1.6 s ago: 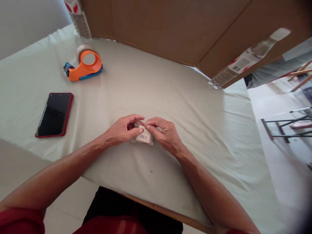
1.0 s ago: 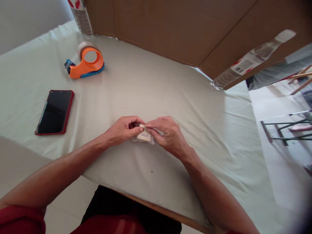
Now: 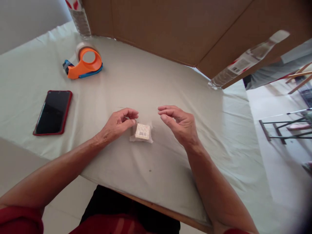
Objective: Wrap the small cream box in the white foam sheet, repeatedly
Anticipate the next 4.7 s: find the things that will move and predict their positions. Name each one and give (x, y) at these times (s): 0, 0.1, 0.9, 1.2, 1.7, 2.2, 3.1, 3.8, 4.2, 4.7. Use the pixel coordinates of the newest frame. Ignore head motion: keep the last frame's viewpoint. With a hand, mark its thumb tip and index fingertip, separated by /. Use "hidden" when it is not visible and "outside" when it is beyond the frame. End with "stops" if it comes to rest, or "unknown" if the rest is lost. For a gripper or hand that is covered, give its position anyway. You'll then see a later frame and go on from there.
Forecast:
small cream box: (142, 132) (142, 132) (142, 132) (143, 132) (143, 132) (145, 135) (138, 157) (144, 141) (143, 132) (143, 132)
white foam sheet: (142, 133) (142, 133) (143, 134) (142, 134) (143, 134) (145, 133) (147, 142) (147, 129) (150, 120) (150, 119)
left hand: (136, 121)/(138, 116) (135, 121)/(137, 115) (138, 129)/(144, 116) (137, 126)/(140, 114) (143, 135)/(143, 119) (144, 141)/(148, 115) (145, 133)/(149, 129) (137, 122)/(144, 114) (136, 118)/(134, 107) (133, 120)/(130, 122)
right hand: (162, 114)/(159, 116) (157, 120)/(154, 113) (146, 139)/(142, 117) (149, 135)/(146, 116) (148, 127)/(145, 129) (155, 119)/(153, 123) (166, 108)/(163, 112) (155, 116)/(155, 123) (163, 108)/(160, 116) (162, 109)/(162, 116)

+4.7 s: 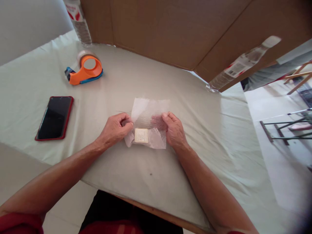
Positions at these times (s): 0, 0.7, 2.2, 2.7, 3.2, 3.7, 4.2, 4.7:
small cream box: (141, 136) (141, 136) (186, 145) stops
white foam sheet: (149, 123) (146, 119) (144, 140) (144, 143) stops
left hand: (133, 124)/(130, 126) (123, 110)/(120, 105) (139, 154)/(139, 125) (138, 152)/(138, 129) (139, 151)/(139, 125) (139, 150)/(138, 126) (139, 152)/(138, 125) (140, 154)/(139, 128)
right hand: (161, 113)/(161, 119) (175, 109)/(177, 106) (181, 150)/(188, 135) (236, 174)/(242, 168) (257, 194)/(262, 198) (256, 196)/(261, 198) (259, 197)/(262, 198) (262, 198)/(263, 196)

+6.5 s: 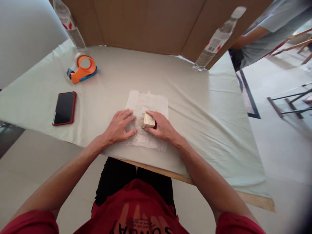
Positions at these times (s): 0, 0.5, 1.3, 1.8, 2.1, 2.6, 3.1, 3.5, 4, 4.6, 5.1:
white foam sheet: (146, 120) (146, 120) (146, 120) (146, 120) (146, 120) (146, 120) (145, 120) (147, 111) (146, 111) (146, 110) (146, 113)
right hand: (145, 127)/(144, 112) (144, 127)/(145, 115) (150, 129)/(149, 110) (144, 128)/(146, 117) (144, 128)/(146, 116) (144, 129)/(145, 115) (146, 128)/(144, 115) (162, 127)/(155, 112) (154, 121)/(157, 123) stops

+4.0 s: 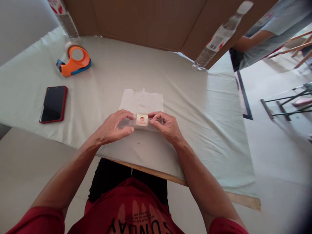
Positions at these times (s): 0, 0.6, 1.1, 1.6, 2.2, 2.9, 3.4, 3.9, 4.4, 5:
small cream box: (142, 121) (142, 122) (142, 124) (140, 124) (136, 124) (136, 124) (135, 124) (136, 125) (136, 125) (143, 125)
white foam sheet: (142, 109) (142, 109) (142, 112) (142, 112) (141, 113) (139, 112) (140, 111) (141, 110) (143, 111) (148, 112)
left hand: (132, 127)/(134, 122) (141, 121)/(136, 124) (143, 121)/(136, 124) (142, 121)/(136, 123) (123, 120)/(124, 117) (119, 122)/(114, 117) (123, 120)/(117, 122) (128, 123)/(126, 121) (134, 117)/(131, 115) (139, 124)/(142, 125)
right hand: (150, 121)/(153, 123) (149, 121)/(152, 124) (150, 121)/(153, 124) (145, 127)/(142, 127) (141, 127)/(140, 122) (146, 125)/(136, 124) (148, 125)/(138, 124) (146, 124)/(138, 124) (146, 125)/(137, 122) (152, 130)/(143, 125)

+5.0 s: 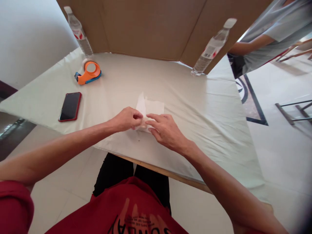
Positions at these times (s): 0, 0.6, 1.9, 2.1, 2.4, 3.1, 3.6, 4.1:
white foam sheet: (149, 112) (150, 117) (142, 113) (141, 112) (143, 116) stops
right hand: (152, 127)/(144, 124) (156, 124)/(162, 116) (149, 126)/(145, 111) (150, 123)/(144, 111) (153, 119)/(149, 119) (152, 111)/(152, 109) (142, 109)/(144, 110) (141, 109)/(140, 108)

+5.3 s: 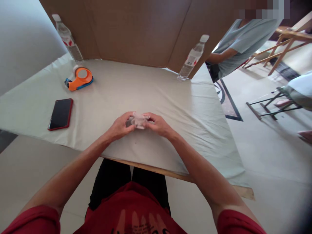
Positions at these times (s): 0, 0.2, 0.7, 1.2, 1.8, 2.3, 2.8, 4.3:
small cream box: (140, 123) (141, 120) (142, 117) (142, 116) (142, 118) (142, 119) stops
white foam sheet: (140, 120) (141, 116) (142, 113) (142, 112) (142, 113) (142, 115) (142, 117) (141, 121)
left hand: (134, 125)/(136, 116) (139, 114)/(139, 113) (140, 110)/(138, 105) (141, 117)/(137, 103) (141, 118)/(138, 103) (141, 116)/(139, 103) (141, 116)/(139, 105) (141, 117)/(143, 118)
right hand: (142, 124)/(139, 119) (142, 111)/(142, 114) (141, 113)/(142, 108) (144, 114)/(147, 104) (141, 117)/(143, 106) (142, 114)/(148, 102) (140, 116)/(145, 104) (143, 113)/(143, 116)

